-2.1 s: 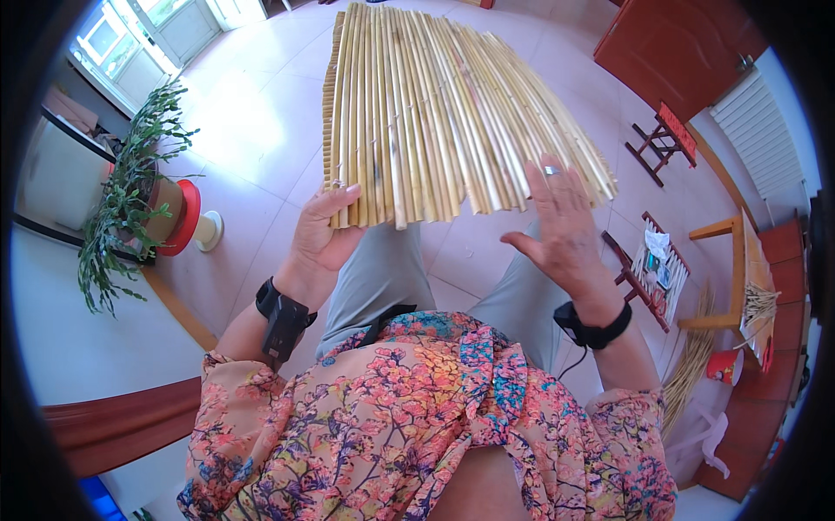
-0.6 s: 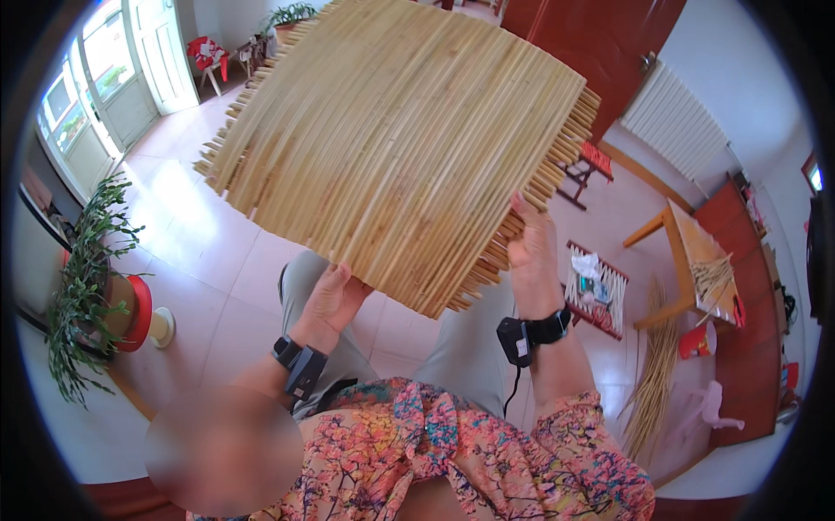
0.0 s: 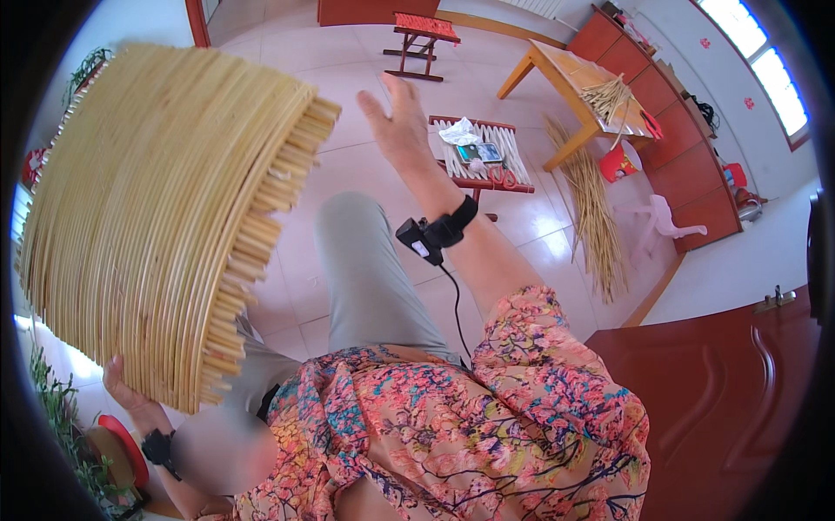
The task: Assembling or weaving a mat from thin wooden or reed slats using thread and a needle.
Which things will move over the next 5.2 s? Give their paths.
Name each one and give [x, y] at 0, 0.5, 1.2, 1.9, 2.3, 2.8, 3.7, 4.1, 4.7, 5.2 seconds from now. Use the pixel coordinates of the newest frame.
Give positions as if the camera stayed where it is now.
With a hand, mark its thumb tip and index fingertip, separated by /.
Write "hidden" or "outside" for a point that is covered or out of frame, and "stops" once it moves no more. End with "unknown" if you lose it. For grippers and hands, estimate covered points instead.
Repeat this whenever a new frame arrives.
reed slat mat: [163, 215] [230, 245] [235, 258] [220, 239] [233, 239] [228, 247] [59, 236] [151, 169] [143, 220] [149, 228]
left hand: [116, 354]/[119, 324] [136, 354]/[147, 332] [124, 329]/[146, 313] [119, 354]/[152, 321] [135, 357]/[157, 329] [156, 364]/[155, 336] [59, 268]/[50, 239] [133, 239]/[132, 212] [135, 292]/[131, 263] [120, 314]/[113, 325]
right hand: [360, 95]/[385, 85] [351, 140]/[344, 163] [370, 141]/[354, 177] [366, 147]/[349, 171] [367, 156]/[359, 169] [358, 145]/[349, 157] [371, 253]/[369, 217] [383, 292]/[378, 263] [413, 296]/[409, 278] [416, 291]/[409, 275]

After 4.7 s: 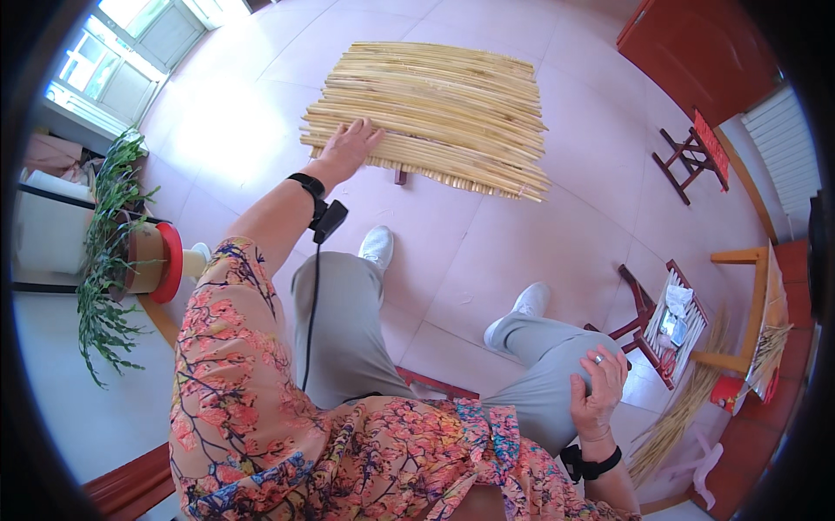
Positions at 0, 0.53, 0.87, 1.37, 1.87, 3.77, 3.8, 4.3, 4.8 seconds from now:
reed slat mat: [431, 112] [430, 121] [434, 119] [442, 112] [448, 121] stops
left hand: [365, 148]/[383, 125] [331, 148]/[311, 146] [333, 150]/[331, 153] [343, 145]/[332, 148] [304, 155]/[291, 142] [337, 305]/[349, 266] [339, 303]/[350, 264] [333, 298]/[346, 257] [341, 299]/[354, 255]
right hand: [577, 372]/[586, 361] [582, 372]/[589, 360] [583, 370]/[588, 359] [581, 377]/[589, 367] [572, 364]/[583, 352] [605, 355]/[610, 338] [613, 354]/[614, 339] [506, 409]/[500, 399] [501, 410]/[496, 401]

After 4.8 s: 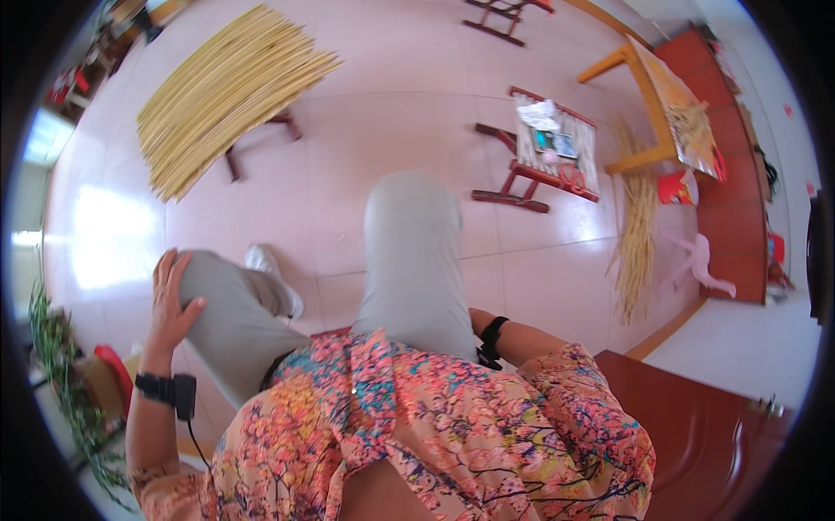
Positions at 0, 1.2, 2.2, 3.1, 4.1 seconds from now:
reed slat mat: [227, 94] [227, 94] [227, 94] [227, 94] [242, 108]
folding stool with white cord seat: [551, 146] [551, 146] [555, 145] [509, 133] [504, 130]
ball of pale pink thread: [549, 156] [549, 156] [556, 163] [512, 155] [522, 167]
left hand: [196, 295]/[185, 248] [200, 296]/[184, 255] [199, 287]/[182, 259] [190, 225]/[189, 199] [266, 153]/[257, 152]
right hand: [430, 323]/[422, 317] [448, 293]/[442, 290] [534, 163]/[529, 165] [482, 168]/[480, 170] [502, 190]/[493, 198]

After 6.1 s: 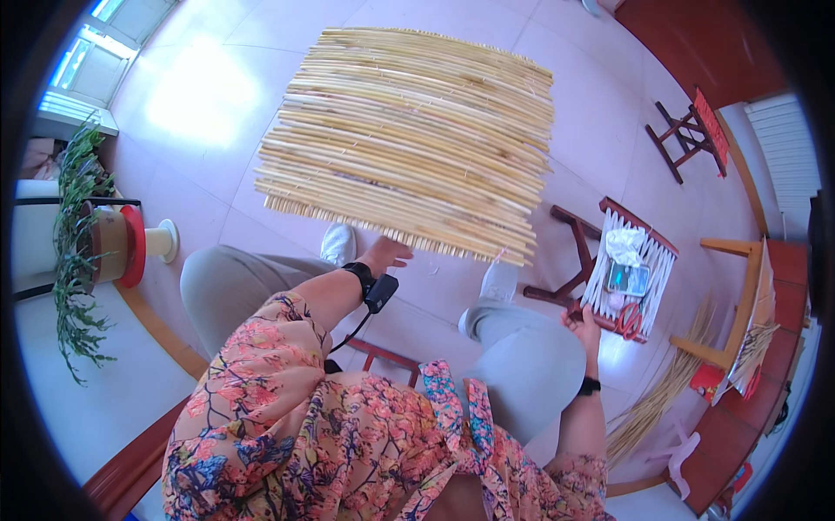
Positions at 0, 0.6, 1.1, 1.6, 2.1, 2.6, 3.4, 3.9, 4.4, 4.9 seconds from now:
reed slat mat: [415, 137] [420, 163] [440, 177] stops
folding stool with white cord seat: [625, 274] [614, 254] stops
ball of pale pink thread: [616, 300] [606, 277] [610, 285] [610, 285] [610, 285] [605, 275] [637, 300] [635, 312] [572, 392] [436, 328]
left hand: [407, 234]/[406, 224] [392, 220]/[410, 215] [337, 260]/[329, 230] [342, 283]/[329, 251] [311, 286]/[301, 257] [306, 286]/[295, 256] [303, 284]/[293, 255] [303, 280]/[291, 252] [378, 309]/[385, 282] [436, 315]/[448, 293]
right hand: [589, 302]/[574, 303] [571, 277]/[564, 276] [556, 357]/[551, 357] [510, 383]/[505, 376] [621, 299]/[618, 301] [600, 268]/[615, 260] [645, 288]/[636, 282] [645, 296]/[633, 292] [575, 363]/[595, 346] [586, 358]/[523, 312]

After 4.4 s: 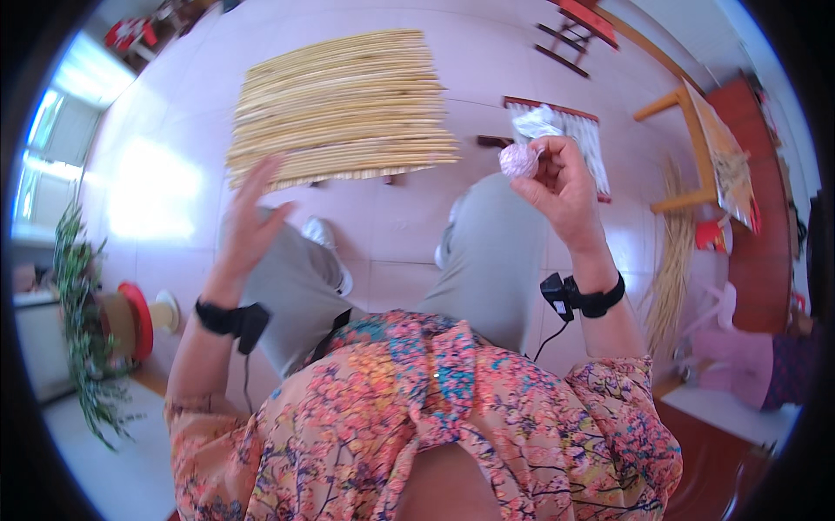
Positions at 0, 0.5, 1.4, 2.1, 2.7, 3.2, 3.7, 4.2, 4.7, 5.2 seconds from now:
ball of pale pink thread: [518, 160] [344, 192] [355, 210] [335, 207] [347, 202] [361, 199] [391, 214] [386, 216] [368, 220] [362, 213]
sewing needle: hidden hidden hidden hidden hidden hidden hidden [427, 184] [461, 183] [480, 180]
left hand: [286, 201]/[283, 156] [344, 186]/[354, 165] [354, 201]/[367, 185] [340, 211]/[343, 184] [352, 212]/[354, 179] [369, 211]/[367, 177] [402, 240]/[395, 194] [390, 228]/[388, 201] [365, 219]/[380, 205] [373, 209]/[375, 196]
right hand: [523, 174]/[536, 144] [530, 154]/[436, 149] [469, 194]/[461, 203] [620, 164]/[606, 159] [646, 178]/[635, 174] [594, 228]/[601, 214] [403, 218]/[408, 209] [434, 183]/[433, 178] [457, 181]/[454, 169] [483, 171]/[482, 164]

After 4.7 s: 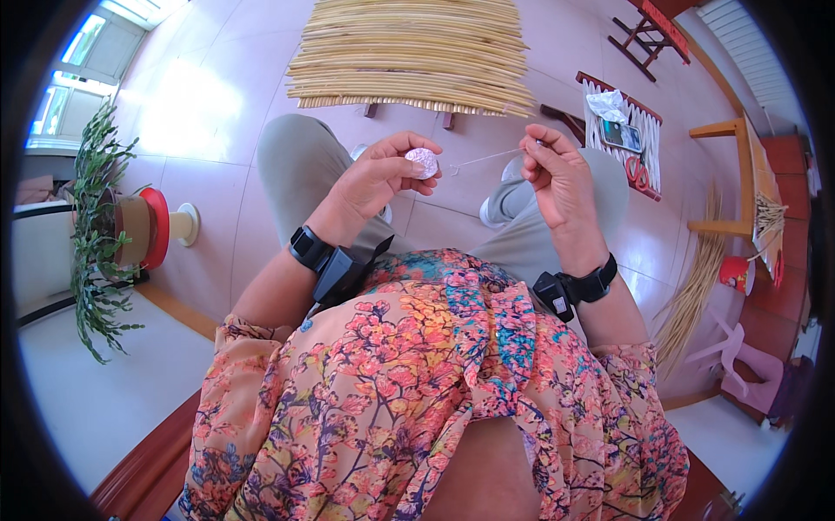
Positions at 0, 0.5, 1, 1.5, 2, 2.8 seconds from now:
ball of pale pink thread: [420, 163] [413, 154] [429, 129] [397, 58] [427, 65] [427, 65]
sewing needle: [536, 143] [555, 145] [610, 149] [581, 156] [544, 166] [512, 86]
left hand: [419, 161]/[438, 148] [429, 152]/[432, 137] [442, 132]/[444, 127] [403, 44]/[403, 45] [390, 50]/[380, 49] [510, 77]/[525, 83]
right hand: [533, 139]/[530, 126] [562, 136]/[561, 128] [615, 141]/[617, 135] [589, 150]/[588, 143] [552, 163]/[548, 155] [521, 82]/[516, 76]

